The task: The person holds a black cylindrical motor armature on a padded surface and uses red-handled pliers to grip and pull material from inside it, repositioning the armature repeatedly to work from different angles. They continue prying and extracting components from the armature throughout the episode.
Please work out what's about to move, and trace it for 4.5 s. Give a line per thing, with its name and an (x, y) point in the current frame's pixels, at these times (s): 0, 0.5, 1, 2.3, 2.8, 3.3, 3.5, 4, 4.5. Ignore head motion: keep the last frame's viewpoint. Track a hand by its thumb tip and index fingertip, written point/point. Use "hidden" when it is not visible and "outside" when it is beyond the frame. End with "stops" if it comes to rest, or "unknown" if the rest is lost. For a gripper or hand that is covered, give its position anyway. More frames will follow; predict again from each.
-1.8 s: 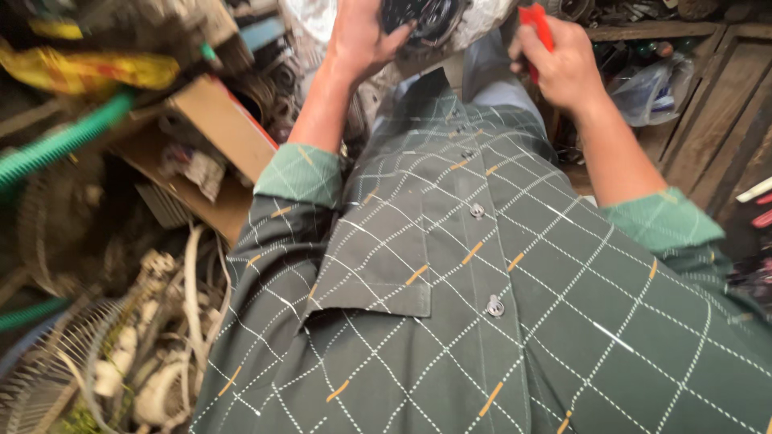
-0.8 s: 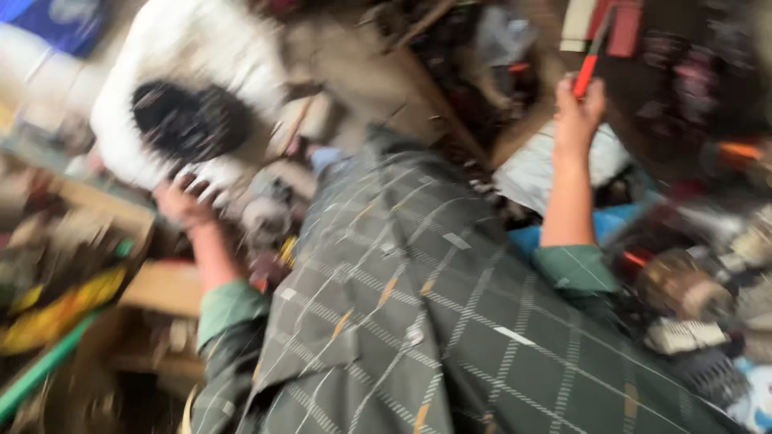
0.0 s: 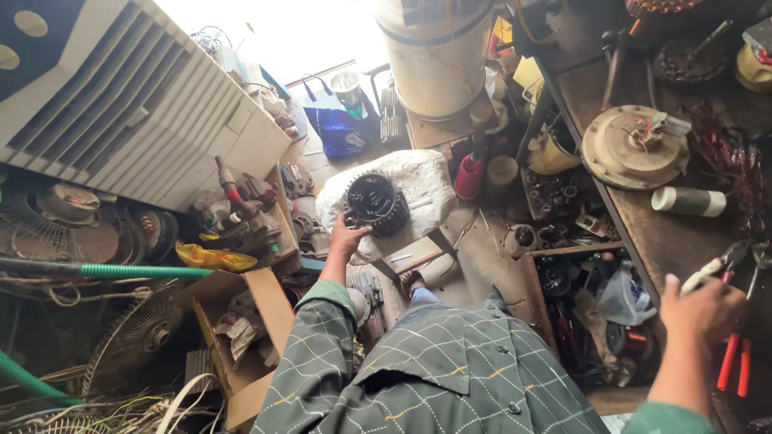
pliers with red and cream handles: (714, 270) (715, 301) (668, 343) (400, 222) (396, 239) (387, 240) (387, 239) (385, 234) (391, 216)
left hand: (376, 224)/(357, 206) (361, 233)/(351, 201) (361, 235)/(339, 190) unknown
right hand: (674, 279)/(724, 280) (705, 281)/(722, 288) (696, 349)/(683, 335) (401, 240)/(416, 232) (399, 257)/(400, 248) (388, 257)/(391, 251) (393, 257)/(395, 252) (395, 256)/(393, 247) (396, 241)/(391, 230)

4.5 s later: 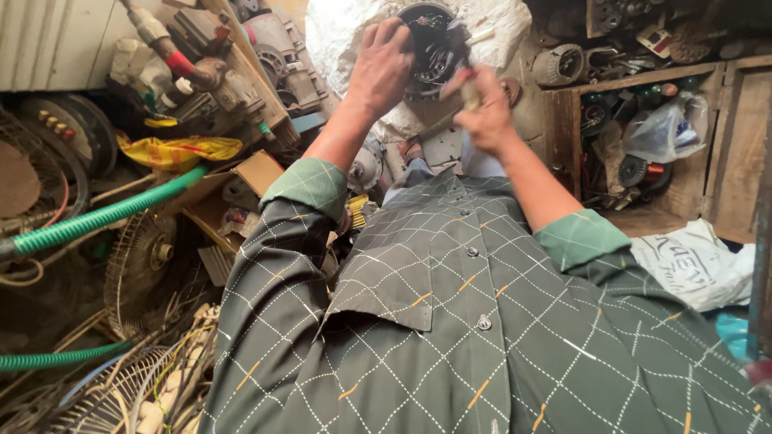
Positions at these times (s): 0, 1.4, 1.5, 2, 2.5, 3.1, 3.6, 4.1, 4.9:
black finned motor housing: (426, 51) (428, 60) (429, 58) (424, 63) (421, 62) (422, 57) (431, 41) (427, 48) (409, 59)
pliers with red and cream handles: (462, 75) (508, 85) (505, 71) (495, 35) (477, 52) (472, 68) (477, 9) (611, 189) outside
left hand: (406, 67)/(408, 62) (423, 58)/(440, 37) (426, 49)/(445, 35) (429, 39)/(438, 43) (424, 56)/(446, 37) (417, 35)/(396, 8) (445, 37)/outside (453, 11)/(429, 11) (336, 127)/(332, 137)
right hand: (465, 111)/(458, 95) (499, 128)/(497, 96) (492, 114)/(497, 77) (479, 63)/(488, 27) (465, 80)/(479, 55) (465, 89)/(464, 67) (467, 63)/(463, 26) (573, 195)/(578, 182) (752, 165)/(760, 170)

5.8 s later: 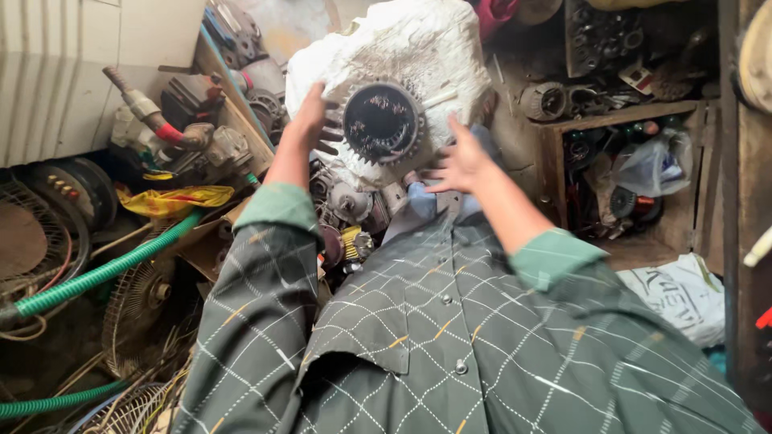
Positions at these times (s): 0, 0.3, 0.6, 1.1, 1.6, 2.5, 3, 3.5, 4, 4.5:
black finned motor housing: (384, 123) (381, 123) (377, 136) (368, 186) (383, 157) (407, 127) (394, 118) (398, 139) (409, 123) (412, 124)
dark red handled screwdriver: outside outside outside outside outside outside outside outside outside (719, 234)
left hand: (324, 76)/(344, 106) (373, 74)/(364, 110) (369, 99)/(362, 122) (337, 189)/(332, 170) (350, 149)/(342, 139) (393, 152)/(371, 113) (383, 104)/(366, 70) (384, 124)/(362, 90) (394, 102)/(372, 72) (411, 72)/(373, 68)
right hand: (454, 112)/(439, 152) (431, 91)/(387, 107) (415, 114)/(387, 120) (423, 166)/(386, 178) (450, 146)/(414, 150) (447, 164)/(446, 108) (548, 232)/(565, 221) (760, 277)/outside unknown

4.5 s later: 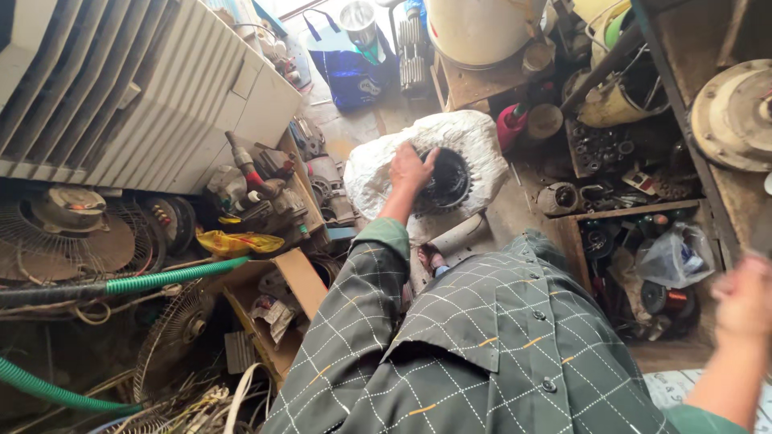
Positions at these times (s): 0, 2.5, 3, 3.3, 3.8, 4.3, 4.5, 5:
black finned motor housing: (439, 180) hidden hidden hidden (417, 186) (405, 187) (416, 187) (444, 181)
pliers with red and cream handles: outside outside outside outside outside outside outside (592, 225)
dark red handled screwdriver: (730, 280) (478, 206) (557, 244) (632, 279) (764, 342) outside stops
right hand: (726, 258)/(722, 260) (467, 206)/(477, 208) unknown

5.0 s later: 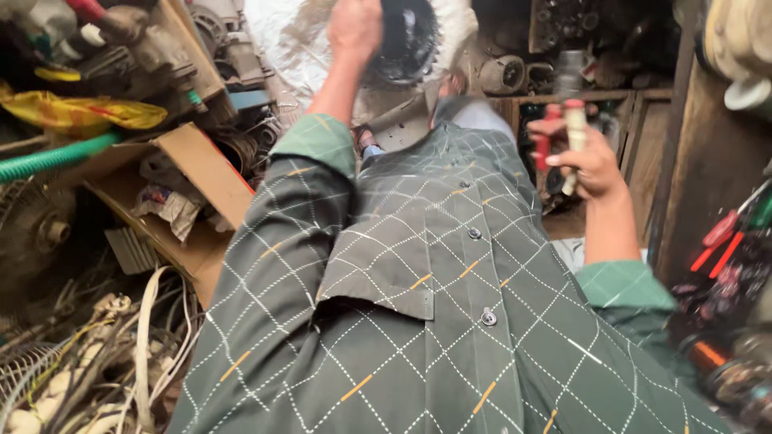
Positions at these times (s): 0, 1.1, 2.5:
pliers with red and cream handles: (564, 121) (462, 44) (445, 42)
left hand: outside outside/(375, 7) outside
right hand: (558, 160)/(550, 112) (501, 71)/(484, 70) (459, 65)/(448, 43)

